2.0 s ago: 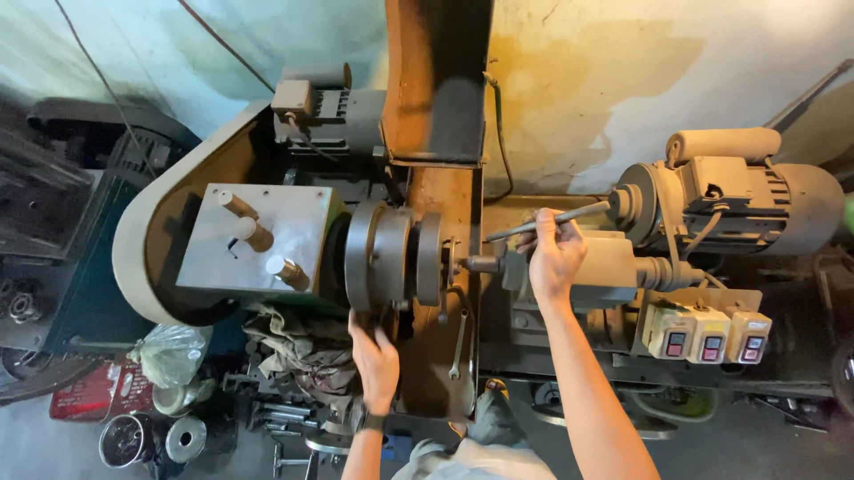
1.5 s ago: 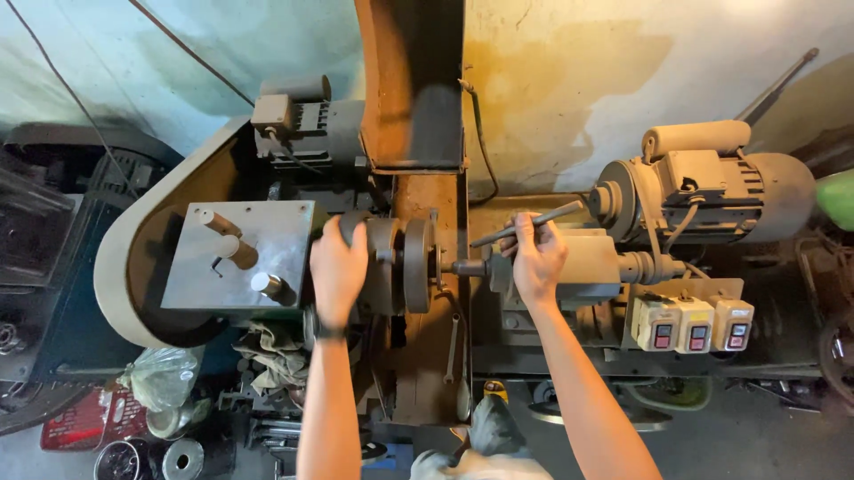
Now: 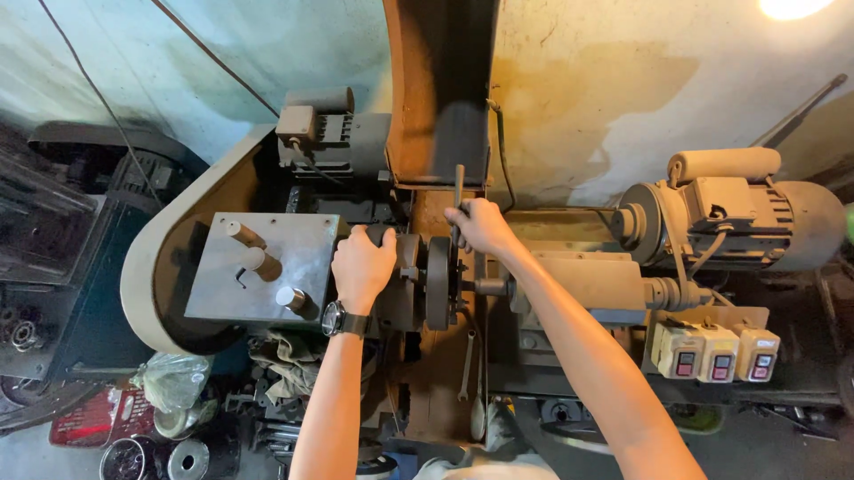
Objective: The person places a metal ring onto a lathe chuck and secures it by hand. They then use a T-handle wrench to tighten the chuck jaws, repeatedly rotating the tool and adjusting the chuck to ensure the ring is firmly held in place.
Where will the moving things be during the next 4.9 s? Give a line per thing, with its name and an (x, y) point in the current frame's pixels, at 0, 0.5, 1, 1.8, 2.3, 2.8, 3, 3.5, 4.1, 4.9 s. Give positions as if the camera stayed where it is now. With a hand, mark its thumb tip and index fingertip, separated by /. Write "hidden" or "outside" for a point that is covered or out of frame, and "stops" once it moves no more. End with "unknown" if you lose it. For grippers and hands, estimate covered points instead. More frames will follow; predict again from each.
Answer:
metal rod: (458, 208) (535, 229) (526, 235) (449, 402) (419, 446) (553, 233) (550, 233) (546, 238) (553, 240) (462, 388)
round lathe chuck with metal ring: (406, 281) (400, 277) (401, 281) (387, 280) (387, 280) (399, 279) (405, 275) (392, 277) (397, 275) (390, 278)
metal handwheel with crank handle: (334, 470) (334, 470) (334, 471) (333, 471) (329, 465) outside outside outside outside (331, 465)
left hand: (390, 232)/(364, 233) (384, 299)/(361, 281) (390, 230)/(364, 220) (301, 452)/(291, 465) (296, 452)/(299, 460) (362, 288)/(347, 270) (392, 224)/(367, 227) (381, 348)/(352, 327) (375, 294)/(350, 273) (302, 453)/(297, 464)
right hand: (450, 207)/(457, 222) (525, 222)/(521, 228) (518, 228)/(515, 234) (452, 392)/(441, 396) (414, 449)/(406, 455) (556, 227)/(547, 232) (549, 222)/(542, 231) (543, 230)/(534, 236) (549, 231)/(541, 239) (462, 380)/(452, 385)

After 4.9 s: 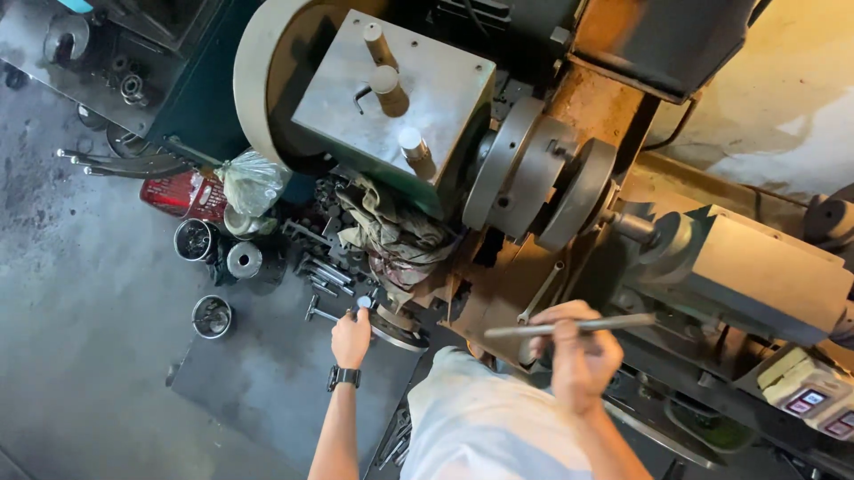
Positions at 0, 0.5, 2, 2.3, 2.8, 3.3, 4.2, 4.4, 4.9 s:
metal rod: (570, 327) (546, 338) (770, 191) (780, 194) (785, 217) (500, 357) (795, 198) (788, 199) (777, 205)
metal handwheel with crank handle: (392, 332) (393, 330) (613, 476) (613, 476) (413, 341) (394, 333) (584, 464) stops
left hand: (362, 308)/(354, 314) (357, 302)/(358, 313) (538, 128)/(522, 96) (522, 161)/(503, 134) (391, 309)/(377, 295) (380, 320)/(347, 313) (556, 103)/(527, 100) (541, 117)/(513, 113) (497, 210)/(483, 176)
right hand: (574, 319)/(558, 318) (544, 334)/(530, 334) (781, 174)/(757, 181) (786, 177)/(763, 184) (790, 215)/(769, 219) (498, 352)/(489, 355) (812, 184)/(787, 188) (799, 185)/(774, 191) (786, 190)/(758, 195)

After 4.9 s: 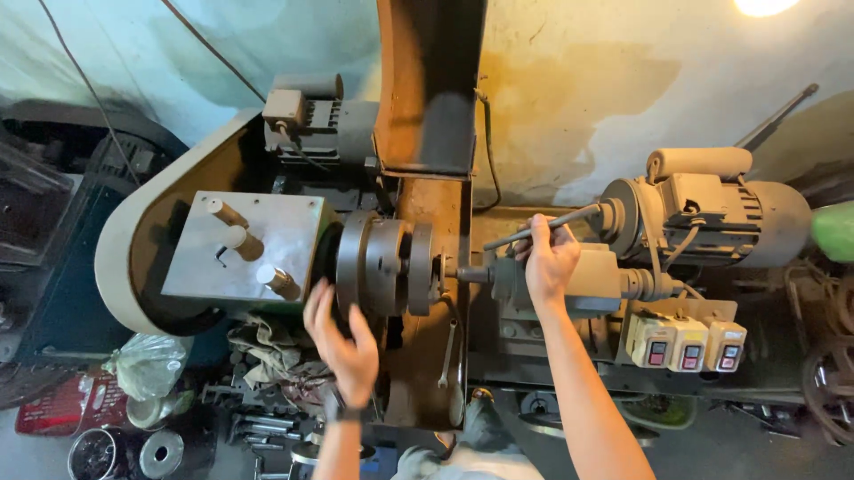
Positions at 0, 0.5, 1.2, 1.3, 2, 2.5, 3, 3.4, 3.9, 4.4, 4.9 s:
metal rod: (542, 228) (543, 229) (556, 225) (552, 225) (398, 421) (514, 282) (529, 225) (527, 223) (535, 224) (534, 231) (421, 380)
metal handwheel with crank handle: (310, 460) (310, 460) (310, 460) (310, 460) (305, 457) (317, 458) outside outside outside outside (306, 446)
left hand: (356, 300)/(333, 278) (370, 300)/(344, 283) (366, 260)/(342, 241) (360, 304)/(333, 284) (306, 442)/(277, 455) (302, 437)/(284, 453) (376, 222)/(350, 212) (362, 265)/(341, 251) (371, 225)/(350, 207) (360, 354)/(339, 336) (305, 431)/(274, 446)
right hand: (540, 217)/(530, 225) (539, 219)/(532, 225) (551, 214)/(543, 222) (553, 215)/(544, 223) (396, 414)/(390, 424) (507, 275)/(499, 278) (528, 213)/(521, 221) (527, 212)/(519, 220) (532, 213)/(522, 221) (535, 219)/(527, 227) (424, 372)/(415, 380)

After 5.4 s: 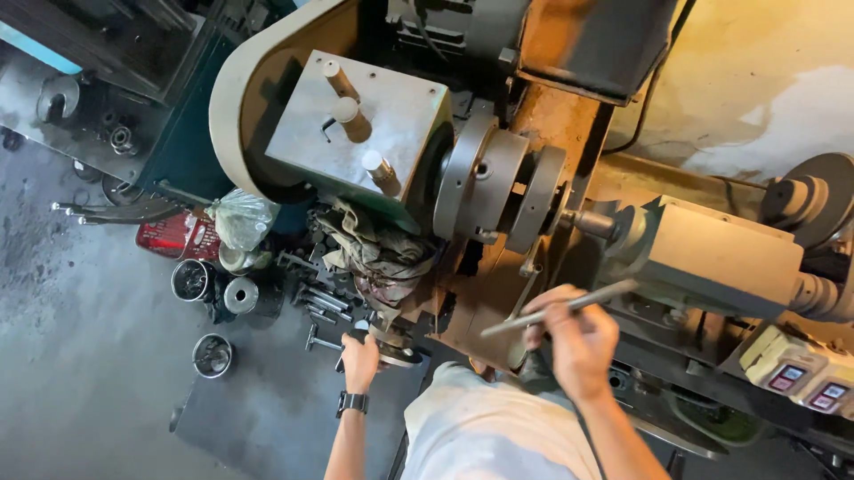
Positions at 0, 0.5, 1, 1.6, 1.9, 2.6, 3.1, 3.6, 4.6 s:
metal rod: (559, 308) (720, 210) (718, 209) (720, 211) (718, 210) (711, 212) (660, 185) (598, 143) (707, 200)
round lathe chuck with metal ring: (495, 187) (519, 200) (503, 194) (514, 198) (500, 192) (506, 193) (498, 203) (502, 202) (505, 193)
metal handwheel with crank handle: (387, 351) (490, 414) stops
left hand: (368, 333)/(347, 334) (510, 172)/(486, 144) (475, 221)/(455, 192) (510, 159)/(486, 134) (464, 253)/(446, 227) (478, 220)/(457, 192) (501, 139)/(480, 125) (509, 138)/(479, 144) (471, 222)/(446, 189)
right hand: (557, 301)/(541, 305) (734, 197)/(710, 205) (722, 195)/(698, 203) (726, 200)/(703, 207) (723, 197)/(698, 205) (713, 200)/(693, 205) (689, 159)/(668, 169) (586, 134)/(589, 153) (708, 185)/(692, 191)

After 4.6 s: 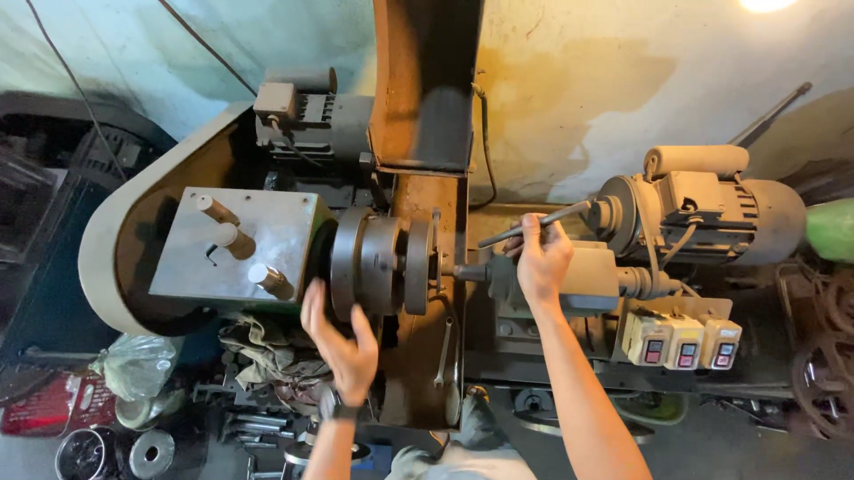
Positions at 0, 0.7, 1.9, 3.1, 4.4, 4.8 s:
metal rod: (534, 225) (531, 228) (421, 400) (537, 232) (534, 236) (470, 216)
metal handwheel with crank handle: (306, 459) (306, 459) (314, 455) outside stops
left hand: (358, 297)/(325, 275) (359, 311)/(323, 292) (304, 444)/(279, 459) (370, 214)/(348, 224) (358, 308)/(316, 289) (369, 215)/(348, 219)
right hand: (529, 214)/(522, 221) (526, 220)/(520, 225) (422, 395)/(413, 395) (534, 220)/(526, 232) (533, 225)/(524, 234) (483, 188)/(478, 199)

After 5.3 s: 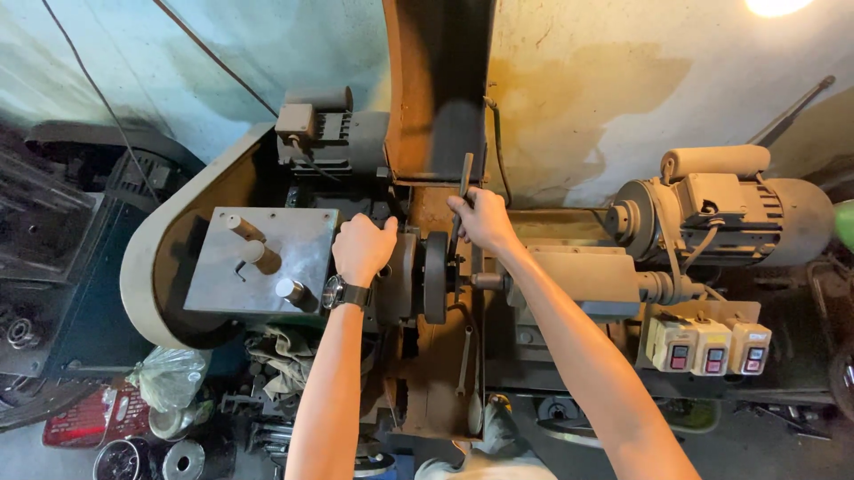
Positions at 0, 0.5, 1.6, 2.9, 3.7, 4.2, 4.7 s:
metal rod: (460, 203) (547, 223) (541, 241) (541, 217) (543, 228) (544, 230) (551, 235)
left hand: (393, 220)/(366, 231) (377, 290)/(353, 273) (370, 317)/(337, 298) (378, 262)/(358, 248) (382, 264)/(359, 247) (378, 256)/(352, 235) (375, 331)/(348, 309)
right hand: (449, 201)/(457, 215) (538, 212)/(532, 220) (538, 233)/(530, 242) (527, 208)/(524, 214) (535, 220)/(531, 228) (540, 222)/(533, 230) (549, 224)/(543, 233)

